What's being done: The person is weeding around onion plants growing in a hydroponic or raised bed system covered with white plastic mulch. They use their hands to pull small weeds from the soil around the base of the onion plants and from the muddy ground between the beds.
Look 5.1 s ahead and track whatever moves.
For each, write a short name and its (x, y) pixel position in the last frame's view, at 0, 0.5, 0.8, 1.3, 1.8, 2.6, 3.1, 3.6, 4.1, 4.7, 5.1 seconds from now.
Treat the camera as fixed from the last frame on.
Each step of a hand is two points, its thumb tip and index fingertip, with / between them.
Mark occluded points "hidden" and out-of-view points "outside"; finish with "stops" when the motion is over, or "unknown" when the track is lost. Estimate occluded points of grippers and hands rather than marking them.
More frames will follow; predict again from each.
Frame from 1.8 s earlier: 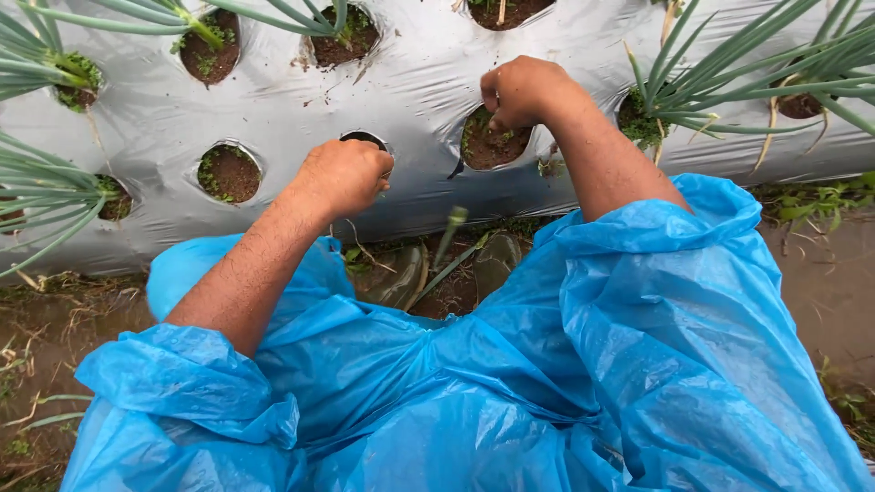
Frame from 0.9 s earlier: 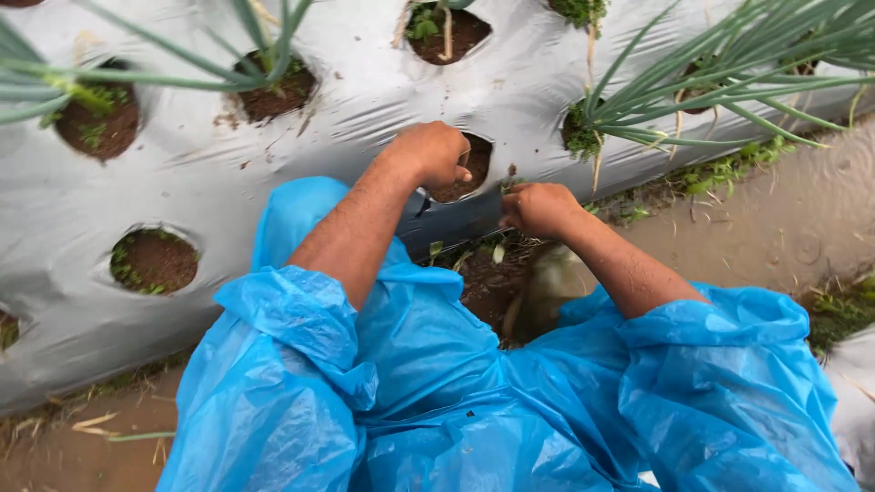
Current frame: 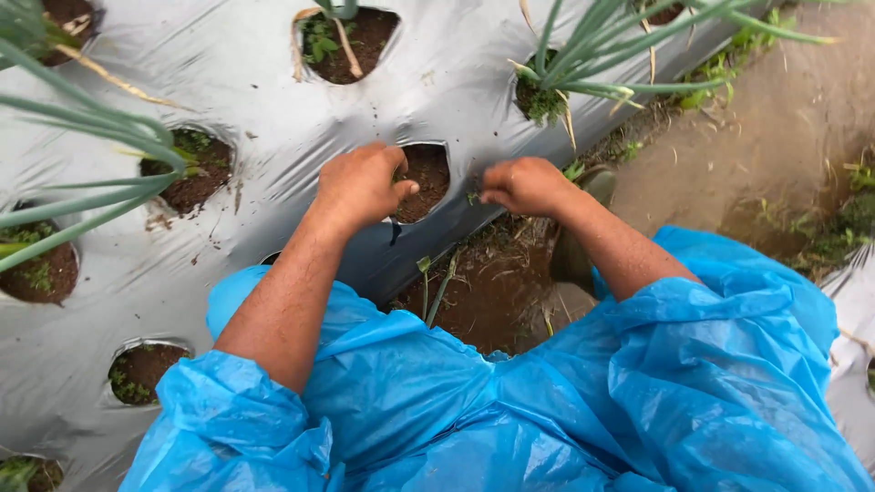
small green weed bunch: (320, 38) (320, 38) (324, 40) (335, 48) (324, 46) (328, 47) (330, 48) (336, 50) (298, 46) (327, 53) (310, 55)
left hand: (410, 185)/(399, 174) (323, 74)/(296, 38) (329, 38)/outside (313, 35)/(317, 35) (316, 54)/(309, 34) (321, 36)/(324, 35) (303, 42)/(312, 32) (306, 63)/(314, 57) (281, 42)/(284, 35) (305, 63)/(307, 63) (309, 53)/(305, 50)
right hand: (482, 200)/(490, 191) (352, 43)/(358, 36) (339, 39)/(342, 31) (380, 66)/(379, 74) (352, 47)/(347, 27) (316, 6)/(316, 12) (366, 7)/(368, 3) (359, 41)/(368, 44) (357, 41)/(364, 43) (356, 37)/(374, 46) (354, 33)/(366, 41)

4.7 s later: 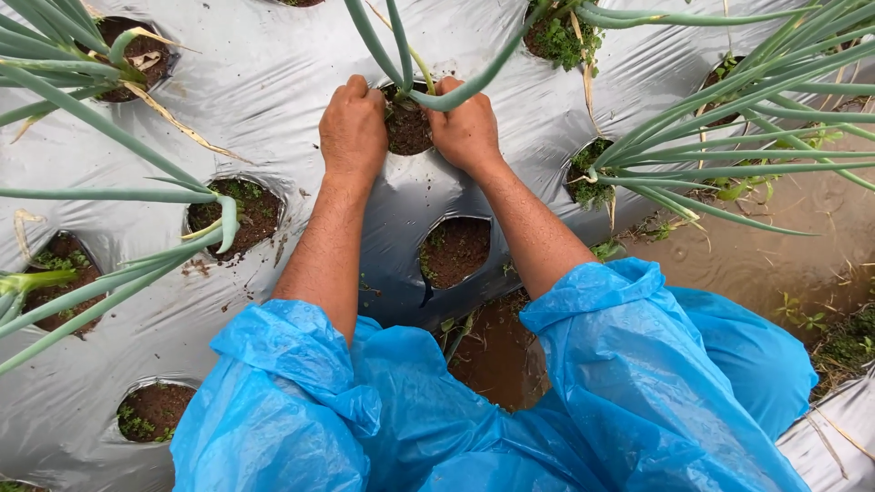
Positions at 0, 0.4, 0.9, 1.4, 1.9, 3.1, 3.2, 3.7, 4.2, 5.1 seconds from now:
small green weed bunch: (388, 101) (374, 105) (377, 112) (379, 118) hidden (389, 100) (384, 104) (359, 124) (387, 122) (446, 187)
thin yellowed onion leaf: (420, 63) (420, 63) (420, 63) (420, 63) (420, 63) (420, 63) (420, 63) (445, 56) (451, 56) (492, 132)
left hand: (369, 115)/(371, 116) (377, 110)/(374, 107) (380, 111)/(384, 114) (376, 129)/(368, 121) (372, 148)/(380, 140) (360, 111)/(368, 113) (362, 113)/(366, 115) (347, 137)/(354, 121) (355, 126)/(366, 119) (416, 196)/(430, 185)
right hand: (426, 99)/(441, 110) (425, 97)/(435, 105) (427, 101)/(432, 101) (430, 102)/(432, 101) (427, 103)/(434, 104) (428, 104)/(433, 108) (429, 104)/(432, 105) (436, 105)/(441, 108) (442, 107)/(444, 112) (469, 175)/(473, 176)

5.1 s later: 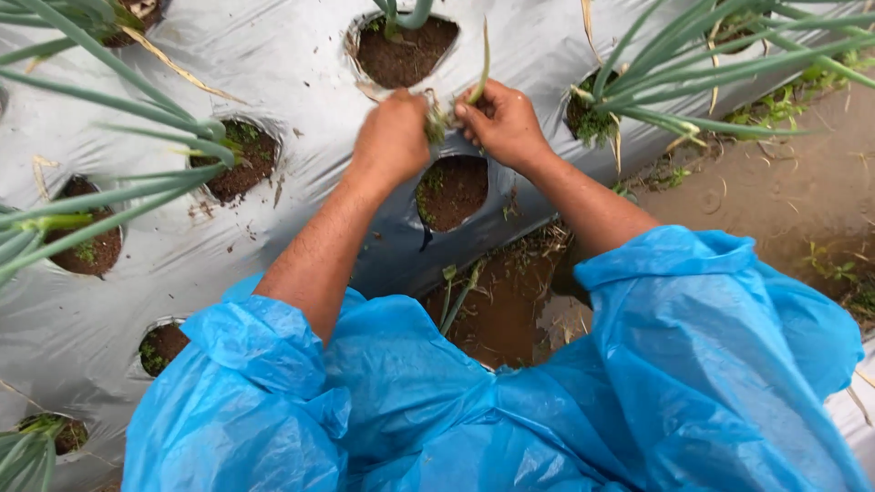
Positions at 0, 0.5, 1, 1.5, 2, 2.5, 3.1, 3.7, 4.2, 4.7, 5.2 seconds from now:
thin yellowed onion leaf: (484, 68) (494, 312) (494, 312) hidden hidden hidden hidden hidden hidden hidden hidden
left hand: (404, 133)/(419, 122) (434, 342)/(458, 304) (357, 288)/(351, 271) (310, 238)/(297, 232) (178, 203)/(163, 196) (161, 157)/(151, 148) (161, 158)/(156, 149) (155, 153)/(152, 146) stops
right hand: (457, 108)/(461, 109) (492, 260)/(482, 252) (434, 191)/(443, 189) (377, 249)/(380, 246) (264, 102)/(265, 92) (132, 30)/(147, 31) outside outside outside (116, 52)/(86, 43) (154, 43)/(99, 26)

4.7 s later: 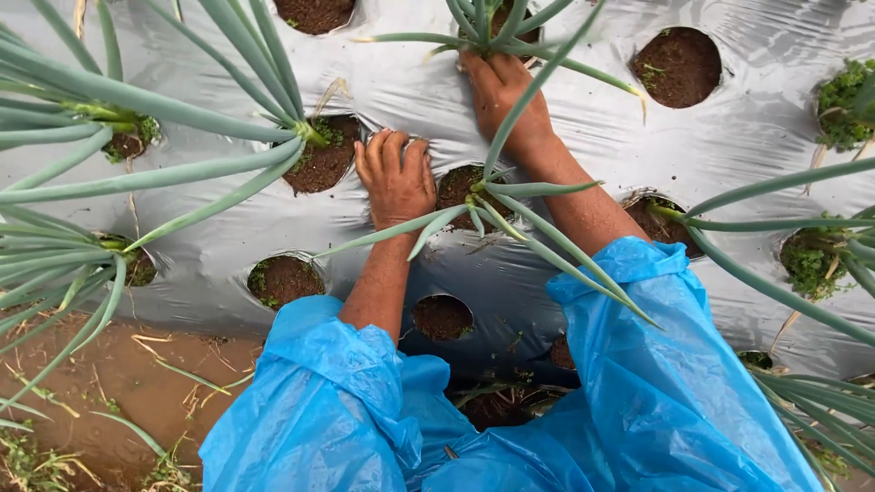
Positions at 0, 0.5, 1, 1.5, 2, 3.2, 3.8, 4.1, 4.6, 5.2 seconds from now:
pale withered leaf scraps: hidden hidden hidden hidden (526, 77) (562, 95) (510, 226) (521, 340) hidden hidden
left hand: (424, 157)/(423, 145) (422, 156)/(421, 143) (421, 157)/(421, 143) (423, 156)/(422, 143) (425, 157)/(423, 144) (431, 155)/(428, 143) (433, 161)/(430, 149) (439, 201)/(441, 172) (493, 336)/(468, 316) (583, 412)/(578, 385)
right hand: (476, 73)/(467, 54) (486, 69)/(468, 33) (478, 62)/(478, 52) (504, 98)/(495, 84) (470, 46)/(465, 41) (551, 103)/(573, 60) (546, 233)/(549, 233) (525, 371)/(520, 374) (571, 388)/(581, 389) (532, 424)/(515, 411)

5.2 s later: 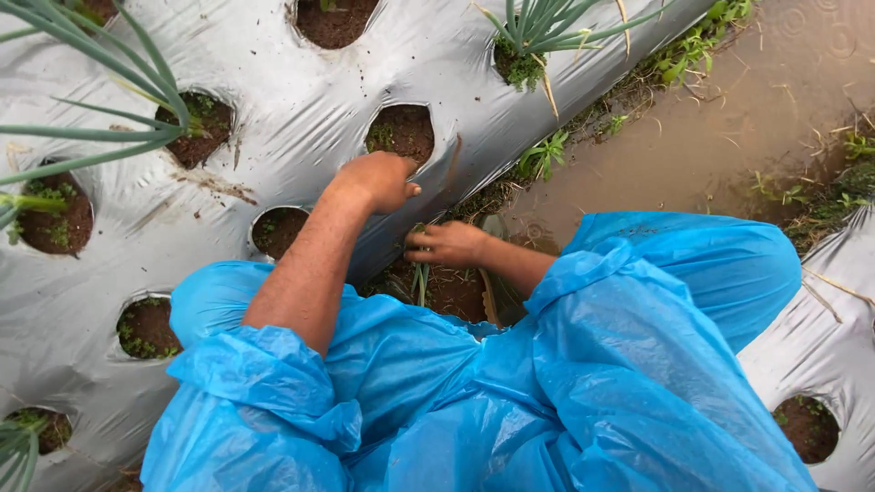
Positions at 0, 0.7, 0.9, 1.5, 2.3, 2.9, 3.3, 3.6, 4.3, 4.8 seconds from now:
leafy green rosette weed: (544, 154) (544, 154) (544, 154) (544, 154) (529, 166) (520, 169) (615, 149) stops
left hand: (417, 190)/(408, 179) (503, 161)/(497, 163) (526, 183)/(519, 179) (541, 197)/(536, 190) (522, 155)/(524, 144) (521, 182)/(523, 148) (524, 182)/(524, 151) (518, 180)/(520, 151) (534, 41)/outside (522, 19)/outside
right hand: (441, 247)/(413, 250) (522, 230)/(513, 216) (522, 214)/(521, 206) (564, 183)/(577, 165) (550, 166)/(554, 153) (537, 167)/(533, 166) (591, 193)/(625, 172) (550, 223)/(575, 209) (534, 47)/(538, 37) (566, 36)/(570, 41)

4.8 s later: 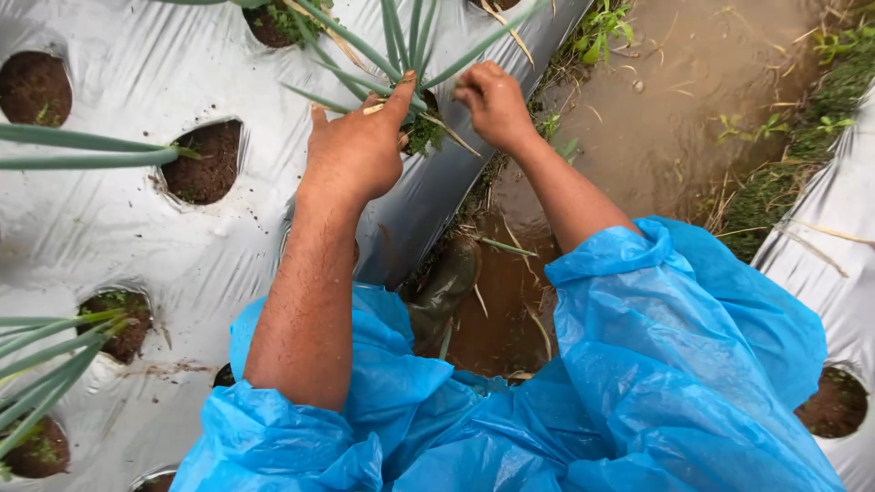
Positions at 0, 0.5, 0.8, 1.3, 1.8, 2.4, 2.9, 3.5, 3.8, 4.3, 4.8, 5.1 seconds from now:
small-leaved weed clump: (422, 133) (428, 128) (431, 126) (487, 75) (491, 82) (495, 89) (546, 120) stops
left hand: (385, 141)/(411, 80) (380, 140)/(404, 73) (377, 143)/(408, 72) (372, 136)/(412, 76) (374, 142)/(415, 78) (367, 138)/(413, 78) (358, 136)/(398, 76) (350, 139)/(395, 78) (346, 134)/(387, 73) (352, 133)/(396, 75) (359, 132)/(411, 75) (375, 126)/(421, 82)
right hand: (456, 95)/(462, 100) (434, 125)/(436, 122) (436, 134)/(445, 133) (476, 84)/(473, 79) (429, 151)/(426, 152) (505, 92)/(499, 96) (411, 126)/(421, 99) (442, 108)/(429, 94) (472, 76)/(469, 73) (431, 103)/(431, 102) (528, 161)/(532, 150) (529, 209)/(527, 197)

